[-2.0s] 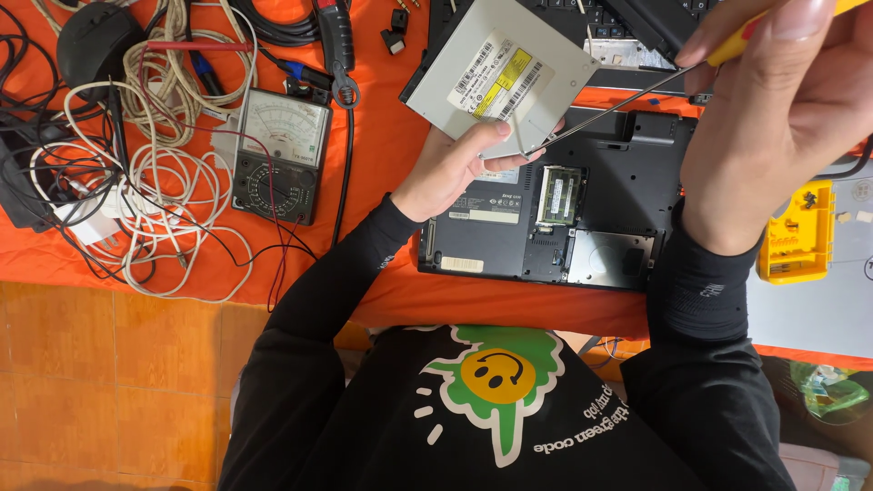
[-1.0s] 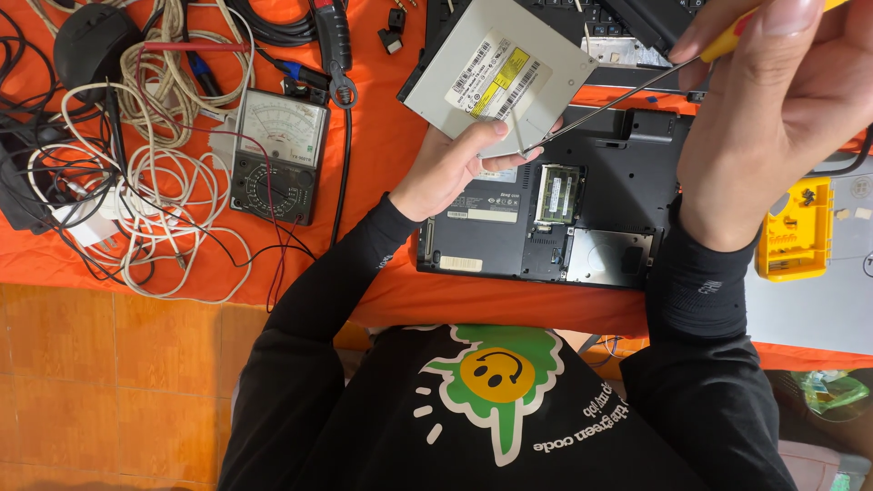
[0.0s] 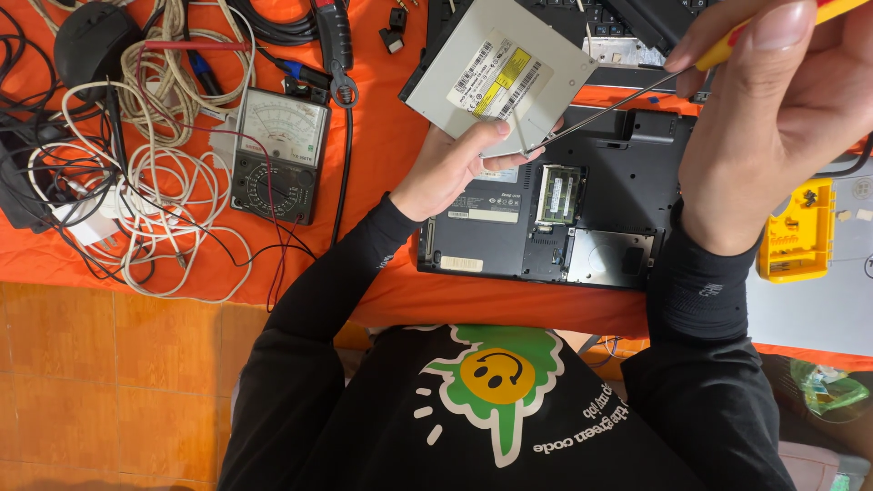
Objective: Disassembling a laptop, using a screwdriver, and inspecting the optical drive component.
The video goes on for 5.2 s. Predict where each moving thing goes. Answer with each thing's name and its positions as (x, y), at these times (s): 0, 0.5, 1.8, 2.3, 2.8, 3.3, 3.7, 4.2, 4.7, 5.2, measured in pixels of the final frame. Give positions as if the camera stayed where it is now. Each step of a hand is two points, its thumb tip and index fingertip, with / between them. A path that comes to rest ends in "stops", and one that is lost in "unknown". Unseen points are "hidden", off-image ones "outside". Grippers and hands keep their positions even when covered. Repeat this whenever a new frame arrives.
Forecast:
silver optical drive with yellow label: (499, 78) (500, 76) (498, 68) (495, 64) (495, 66) (496, 63) (502, 55) (501, 45) stops
yellow and red screwdriver: (696, 64) (691, 72) (644, 76) (681, 73) (655, 97) (626, 112) (650, 105) (672, 109) (675, 121) (650, 137)
left hand: (501, 127)/(522, 84) (501, 127)/(523, 93) (501, 116)/(518, 87) (495, 107)/(523, 81) (498, 112)/(531, 83) (499, 112)/(524, 80) (508, 104)/(523, 70) (506, 97)/(525, 61) stops
right hand: (764, 43)/(744, 22) (759, 53)/(758, 7) (636, 83)/(709, 18) (709, 61)/(763, 20) (685, 100)/(722, 60) (609, 122)/(665, 59) (624, 117)/(669, 55) (661, 112)/(677, 44) (665, 128)/(685, 56) (634, 152)/(639, 100)

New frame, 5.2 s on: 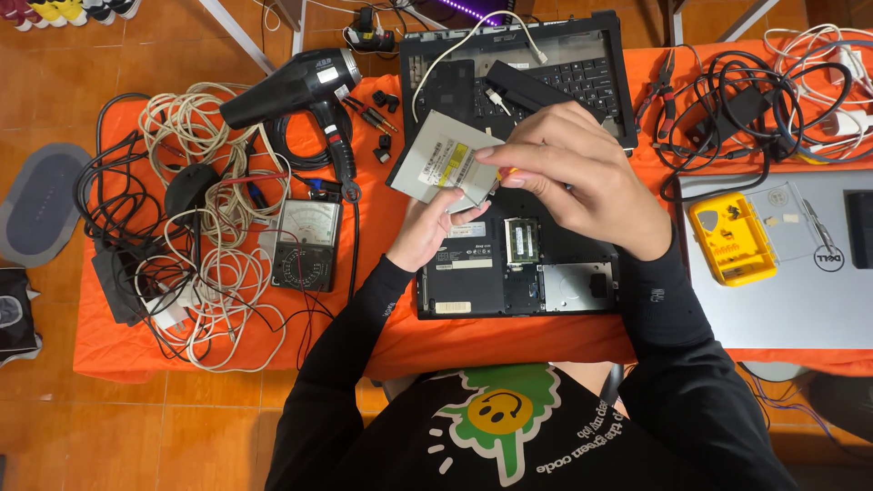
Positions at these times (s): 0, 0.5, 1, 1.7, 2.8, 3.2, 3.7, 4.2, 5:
yellow and red screwdriver: (505, 175) (501, 179) (496, 183) (498, 175) (505, 146) (497, 159) (497, 156) (496, 153) (502, 144)
left hand: (456, 192)/(466, 168) (454, 191)/(465, 169) (455, 191)/(466, 171) (450, 182)/(464, 160) (440, 179)/(461, 161) (436, 173)/(461, 156) (434, 172)/(462, 158) (418, 165)/(455, 148) (408, 156)/(449, 140)
right hand: (503, 186)/(487, 156) (505, 183)/(491, 160) (495, 189)/(483, 164) (501, 184)/(480, 153) (503, 158)/(485, 130) (494, 174)/(482, 143) (496, 171)/(480, 150) (495, 167)/(485, 137) (507, 149)/(490, 123)

